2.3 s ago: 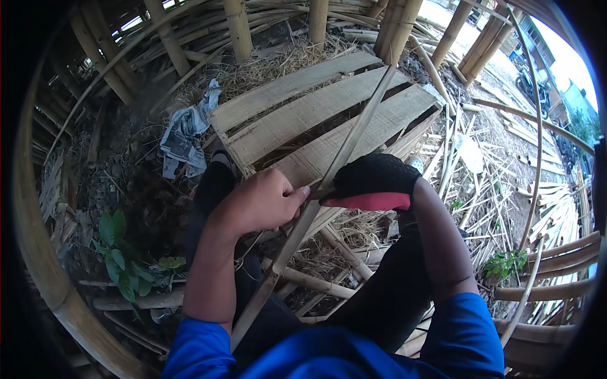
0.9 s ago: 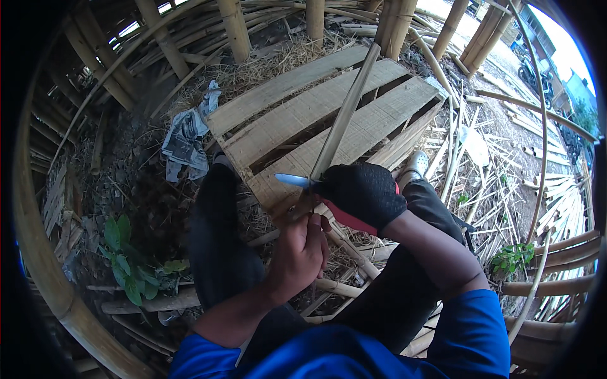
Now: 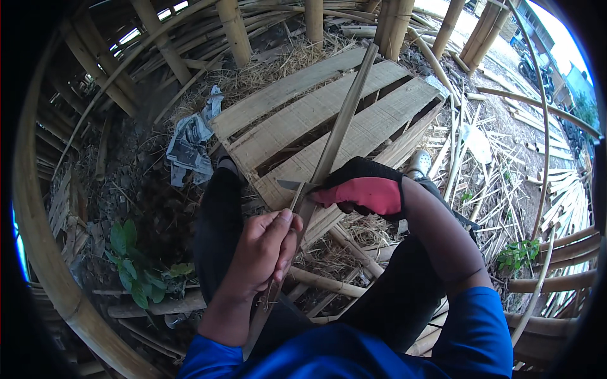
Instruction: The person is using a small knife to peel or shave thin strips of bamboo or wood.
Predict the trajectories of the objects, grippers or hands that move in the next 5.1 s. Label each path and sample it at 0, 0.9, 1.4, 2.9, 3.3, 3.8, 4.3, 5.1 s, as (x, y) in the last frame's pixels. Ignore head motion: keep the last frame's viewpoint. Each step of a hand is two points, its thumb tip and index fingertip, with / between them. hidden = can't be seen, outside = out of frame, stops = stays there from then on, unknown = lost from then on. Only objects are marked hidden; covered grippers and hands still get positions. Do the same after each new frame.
small knife: (305, 189) (316, 151) (319, 155) (345, 117) (356, 118) (349, 119) (356, 116) (355, 118)
long thin bamboo strip: (305, 204) (296, 204) (293, 214) (313, 226) (309, 249) (305, 251) (310, 247) (309, 247)
left hand: (287, 207)/(302, 229) (304, 255)/(306, 284) (183, 147)/(158, 131) (259, 274)/(261, 276) (237, 324)/(252, 311) (206, 251)/(212, 246) (207, 289)/(198, 259) (225, 304)/(233, 304)
right hand: (327, 196)/(332, 205) (323, 160)/(332, 159) (325, 162)/(338, 164) (339, 130)/(344, 150) (349, 138)/(343, 152) (346, 136)/(343, 154) (350, 135)/(342, 149) (350, 138)/(340, 152)

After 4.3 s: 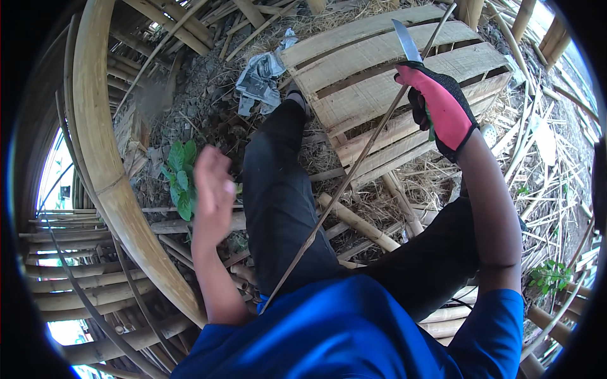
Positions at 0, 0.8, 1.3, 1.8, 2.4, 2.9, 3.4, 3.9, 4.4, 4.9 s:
small knife: (413, 54) (412, 55) (408, 67) (379, 84) (355, 133) (358, 141) (349, 146) (351, 123) (419, 49) (368, 117)
long thin bamboo strip: (353, 172) (352, 171) (360, 164) (358, 127) (355, 141) (355, 158) (356, 161) (352, 156) (361, 151) (361, 146)
left hand: (246, 195)/(245, 169) (259, 216)/(268, 222) (217, 110)/(223, 102) (359, 132)/(373, 143) (340, 151)/(342, 178) (343, 166)/(349, 186) (345, 173)/(344, 189) (344, 167)/(349, 184) (347, 164)/(355, 184) (346, 159)/(349, 182)
right hand: (404, 69)/(399, 85) (404, 70)/(397, 88) (400, 82)/(403, 107) (389, 103)/(384, 93) (372, 135)/(384, 127) (373, 115)/(377, 111) (364, 127)/(369, 121) (362, 99)/(382, 114) (429, 30)/(442, 64) (387, 75)/(404, 82)

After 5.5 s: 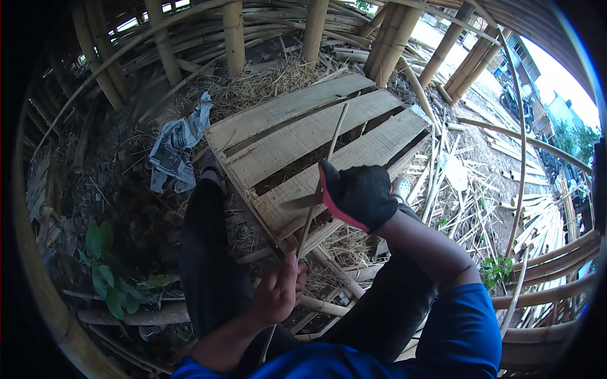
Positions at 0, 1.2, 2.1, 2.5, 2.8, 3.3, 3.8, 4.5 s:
small knife: (313, 200) (335, 136) (322, 210) (308, 219) (308, 213) (307, 210) (318, 177) (351, 121)
left hand: (291, 251)/(297, 277) (293, 254)/(297, 276) (286, 251)/(296, 274) (289, 255)/(296, 277) (292, 252)/(298, 276) (294, 259)/(297, 285) (298, 260)/(294, 284) (303, 256)/(303, 284)
right hand: (321, 176)/(322, 171) (344, 119)/(359, 141) (327, 198)/(333, 195) (325, 188)/(334, 189) (324, 187)/(326, 176) (316, 187)/(329, 187) (330, 149)/(348, 173) (361, 107)/(364, 125)

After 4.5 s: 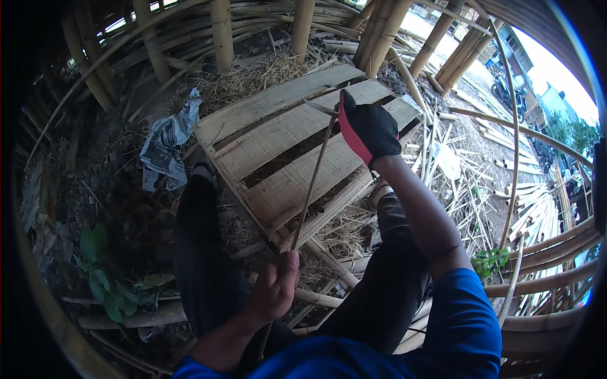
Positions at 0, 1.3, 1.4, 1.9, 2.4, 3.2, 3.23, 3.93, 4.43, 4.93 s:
small knife: (332, 113) (295, 196) (305, 147) (311, 133) (306, 158) (292, 188) (298, 177) (293, 165) (324, 133) (328, 117)
long thin bamboo strip: (299, 232) (290, 232) (290, 229) (292, 230) (290, 235) (284, 232) (285, 230) (284, 231) (299, 234) (289, 231)
left hand: (291, 250)/(293, 278) (283, 250)/(285, 276) (282, 249)/(284, 277) (285, 250)/(286, 275) (279, 257)/(285, 279) (272, 244)/(279, 270) (271, 245)/(278, 270) (273, 248)/(279, 275) (286, 254)/(288, 274) (281, 249)/(281, 275)
right hand: (341, 98)/(345, 116) (305, 168)/(304, 146) (316, 139)/(317, 119) (319, 115)/(328, 129) (314, 129)/(330, 149) (303, 160)/(304, 150) (304, 157)/(303, 148) (308, 126)/(329, 147) (328, 117)/(345, 141) (328, 109)/(342, 129)

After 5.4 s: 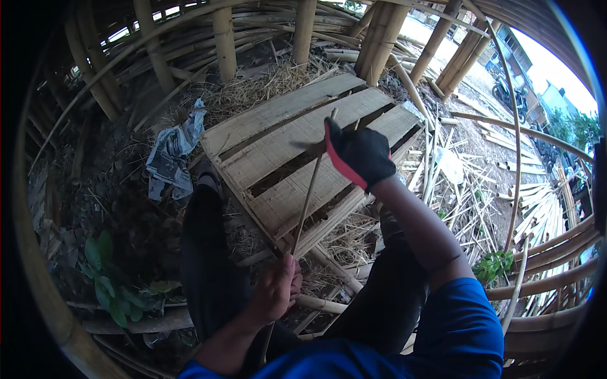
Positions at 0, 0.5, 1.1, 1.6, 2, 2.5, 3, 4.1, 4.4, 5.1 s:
small knife: (319, 148) (363, 98) (314, 139) (311, 141) (322, 124) (323, 123) (317, 132) (324, 137) (332, 129) (329, 129)
left hand: (289, 251)/(290, 277) (279, 248)/(288, 277) (277, 243)/(288, 270) (277, 243)/(286, 270) (279, 242)/(288, 266) (281, 244)/(289, 269) (281, 248)/(290, 273) (275, 247)/(287, 272) (277, 246)/(290, 273) (281, 247)/(290, 272)
right hand: (334, 118)/(347, 141) (361, 116)/(359, 106) (335, 145)/(327, 142) (328, 138)/(338, 165) (327, 137)/(331, 154) (336, 133)/(341, 150) (332, 131)/(344, 159) (338, 131)/(342, 146) (336, 134)/(342, 124) (340, 131)/(347, 133)

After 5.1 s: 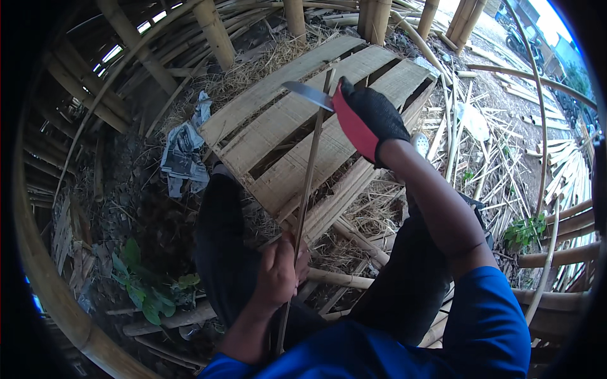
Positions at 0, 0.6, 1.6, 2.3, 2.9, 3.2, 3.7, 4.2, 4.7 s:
small knife: (322, 99) (313, 116) (295, 139) (294, 145) (304, 130) (333, 106) (338, 91) (333, 110) (341, 114)
long thin bamboo strip: (303, 210) (299, 211) (293, 211) (295, 210) (304, 206) (314, 200) (315, 201) (314, 217) (307, 213)
left hand: (286, 232)/(298, 257) (281, 231)/(296, 256) (276, 231)/(292, 258) (282, 231)/(295, 251) (286, 233)/(302, 255) (294, 241)/(308, 267) (293, 235)/(305, 260) (305, 249)/(309, 269) (300, 249)/(299, 264)
right hand: (334, 100)/(344, 101) (333, 107)/(344, 109) (324, 114)/(334, 110) (320, 107)/(332, 125) (316, 114)/(313, 132) (343, 88)/(347, 117) (341, 83)/(351, 116) (344, 95)/(357, 120) (349, 102)/(365, 125)

